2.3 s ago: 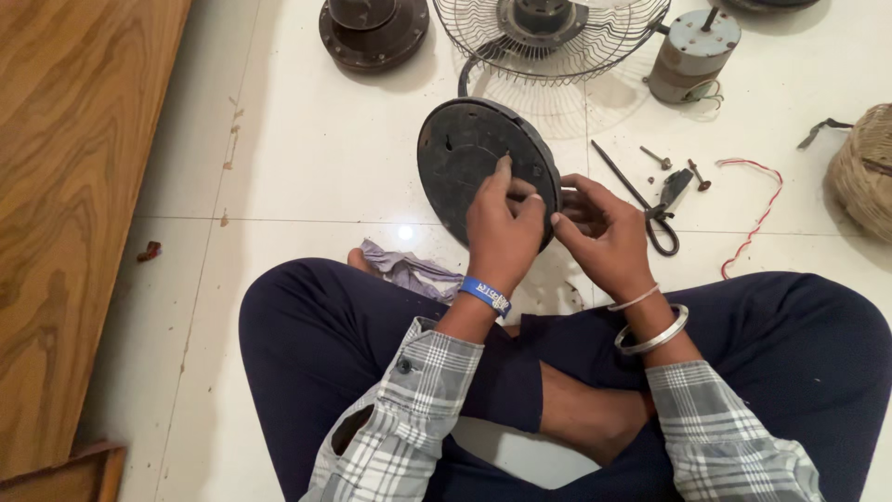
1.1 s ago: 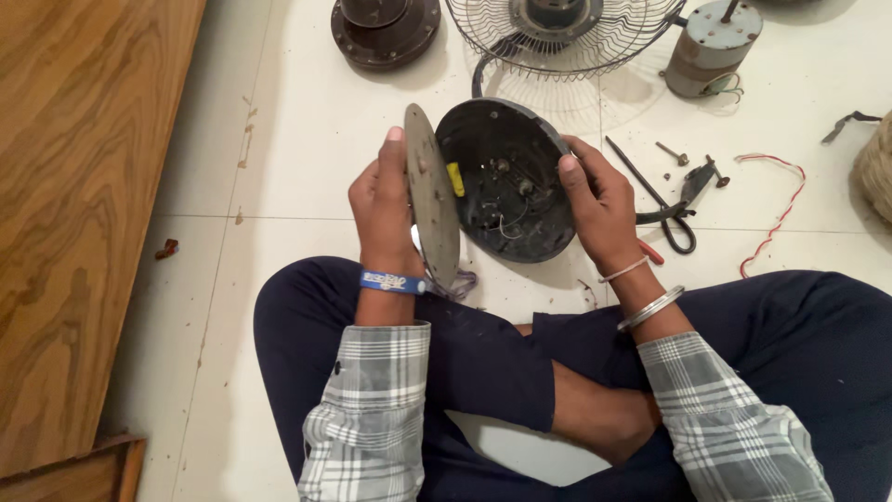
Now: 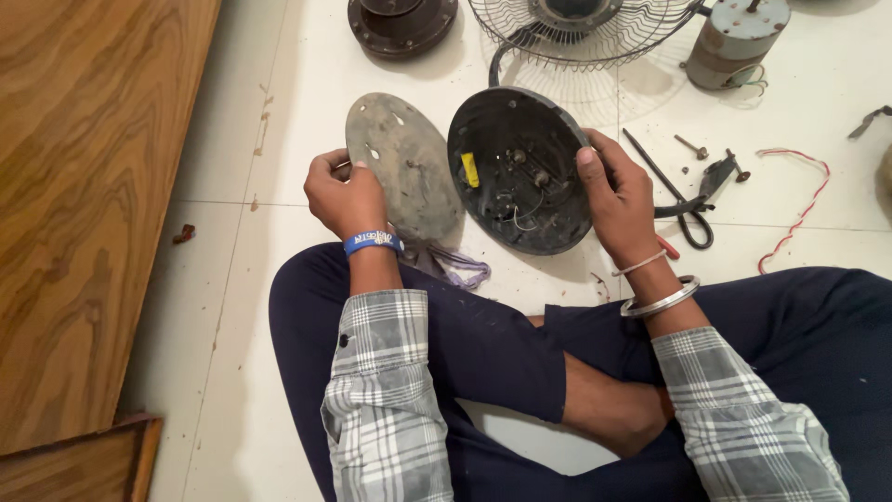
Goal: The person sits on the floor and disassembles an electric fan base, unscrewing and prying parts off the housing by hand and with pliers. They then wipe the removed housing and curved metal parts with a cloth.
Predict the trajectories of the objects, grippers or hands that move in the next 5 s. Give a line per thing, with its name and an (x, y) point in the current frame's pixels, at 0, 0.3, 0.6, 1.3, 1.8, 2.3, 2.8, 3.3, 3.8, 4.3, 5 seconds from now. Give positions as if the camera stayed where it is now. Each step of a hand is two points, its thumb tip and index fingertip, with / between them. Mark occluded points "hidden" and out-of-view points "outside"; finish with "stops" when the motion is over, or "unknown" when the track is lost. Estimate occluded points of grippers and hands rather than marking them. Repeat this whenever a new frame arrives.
black fan base housing with curved bracket: (521, 172) (521, 170) (521, 170) (521, 170) (519, 168) (523, 165) (523, 165) (523, 165) (523, 165) (523, 165) (552, 151)
small yellow plastic piece: (470, 170) (470, 170) (470, 170) (478, 165) (510, 174) (532, 186) (548, 195) (555, 191) (503, 149) (473, 172) (497, 258)
left hand: (360, 164)/(350, 156) (346, 163)/(322, 150) (470, 163)/(454, 164) (483, 164)/(481, 171) (509, 184)/(515, 161) (514, 181)/(534, 182) (526, 190)/(549, 193) (563, 201)/(560, 200) (491, 160)/(497, 153) (454, 161)/(457, 163) (490, 225)/(480, 216)
right hand: (582, 153)/(578, 135) (581, 152)/(577, 134) (580, 150)/(578, 134) (581, 151)/(579, 134) (599, 151)/(603, 126) (549, 208)/(557, 179) (564, 199)/(565, 179) (575, 190)/(576, 177) (651, 161)/(650, 159) (615, 189)/(620, 157) (631, 182)/(622, 148)

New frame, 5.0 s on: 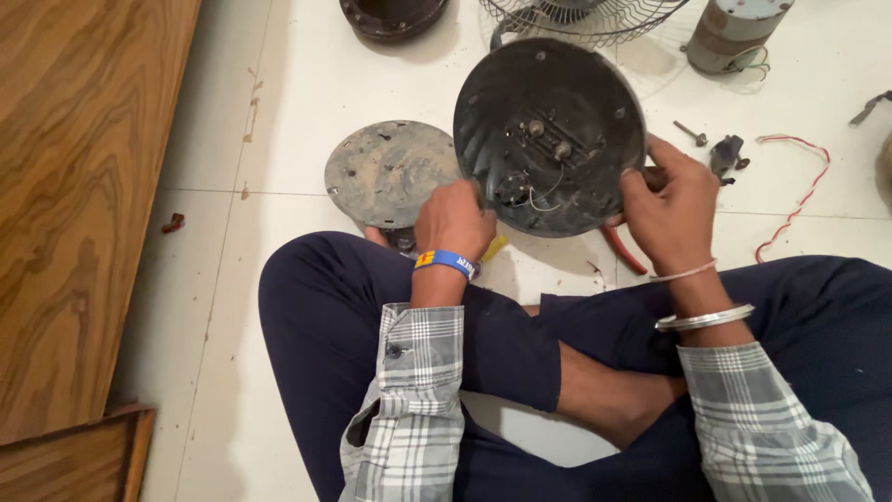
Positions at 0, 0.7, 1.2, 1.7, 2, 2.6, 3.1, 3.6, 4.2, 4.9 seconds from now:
black fan base housing with curved bracket: (549, 138) (562, 127) (564, 129) (539, 149) (506, 182) (502, 179) (503, 178) (535, 177) (506, 166) (519, 175)
red-handled pliers: (620, 241) (620, 241) (620, 241) (620, 241) (620, 241) (620, 241) (620, 241) (620, 241) (620, 241) (668, 175)
left hand: (486, 214)/(477, 205) (527, 200)/(502, 181) (529, 193)/(512, 176) (523, 186)/(513, 153) (518, 192)/(519, 182) (525, 180)/(514, 179) (522, 175)/(514, 185) (463, 147)/(440, 87) (429, 136)/(436, 103) (450, 150)/(464, 115)
right hand: (628, 170)/(620, 136) (651, 160)/(638, 124) (651, 161)/(637, 125) (620, 182)/(613, 138) (570, 220)/(574, 166) (562, 216)/(569, 164) (565, 208)/(567, 163) (632, 176)/(632, 133) (606, 246)/(630, 190) (657, 226)/(637, 186)

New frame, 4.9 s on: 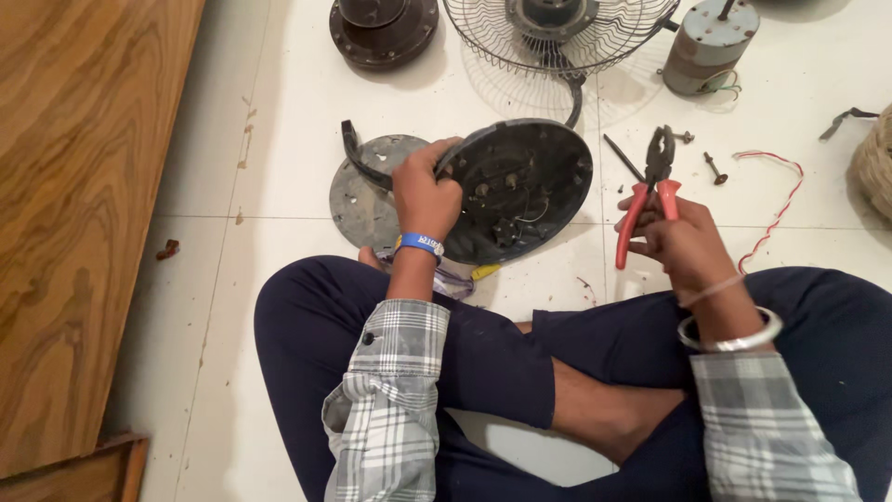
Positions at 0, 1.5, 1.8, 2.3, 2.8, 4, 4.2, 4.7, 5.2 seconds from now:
black fan base housing with curved bracket: (510, 191) (517, 191) (517, 189) (517, 188) (527, 188) (539, 194) stops
red-handled pliers: (652, 191) (542, 225) (537, 225) (538, 223) (542, 221) (553, 243) (556, 242) (559, 237) (557, 231)
small metal nut: (511, 180) (511, 180) (511, 180) (515, 179) (525, 179) (533, 184) stops
left hand: (442, 168)/(454, 135) (446, 175)/(459, 138) (444, 176)/(458, 137) (446, 172)/(459, 139) (455, 177)/(468, 137) (465, 178)/(480, 143) stops
right hand: (647, 237)/(626, 199) (564, 249)/(523, 229) (563, 242)/(505, 217) (554, 236)/(519, 225) (549, 251)/(561, 227) (583, 268)/(536, 244) (587, 266)/(538, 241) (593, 261)/(544, 236) (588, 239)/(548, 226)

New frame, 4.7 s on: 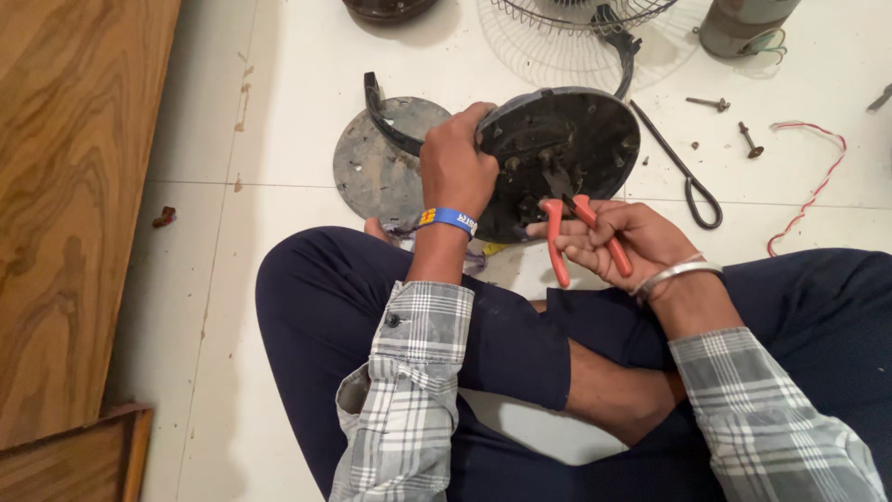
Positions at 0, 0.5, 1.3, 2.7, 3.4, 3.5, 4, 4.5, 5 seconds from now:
red-handled pliers: (569, 211) (567, 204) (569, 207) (635, 200) stops
right hand: (601, 236)/(551, 209) (597, 214)/(556, 199) (603, 240)/(581, 195) (540, 147)/(545, 163) (536, 153)/(550, 149) (537, 146)/(550, 152) (532, 152)/(553, 150) stops

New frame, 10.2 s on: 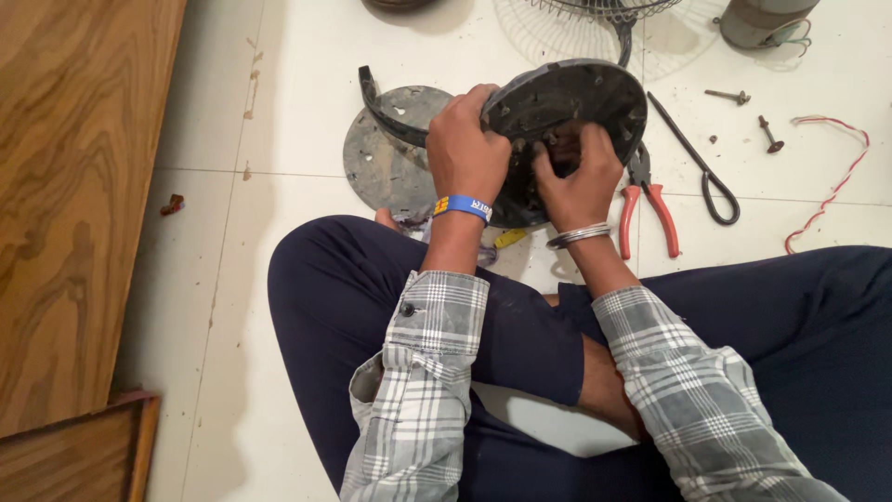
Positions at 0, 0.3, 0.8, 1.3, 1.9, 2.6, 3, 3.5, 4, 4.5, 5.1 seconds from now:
small metal nut: (551, 139) (554, 139) (561, 137) (554, 141) (556, 142) (560, 135) (558, 138) (559, 138) (558, 138) (561, 139) (574, 162)
left hand: (486, 124)/(496, 90) (484, 122)/(495, 91) (535, 95)/(516, 93) (524, 74)/(518, 110) (531, 73)/(523, 105) stops
right hand: (543, 147)/(562, 141) (551, 144)/(557, 141) (559, 138)/(564, 130) (552, 140)/(564, 140) (554, 144)/(566, 147) (560, 134)/(566, 133) (554, 138)/(567, 140) (553, 141)/(574, 137) (552, 145)/(573, 140) (556, 142)/(574, 140) (581, 162)/(577, 167)

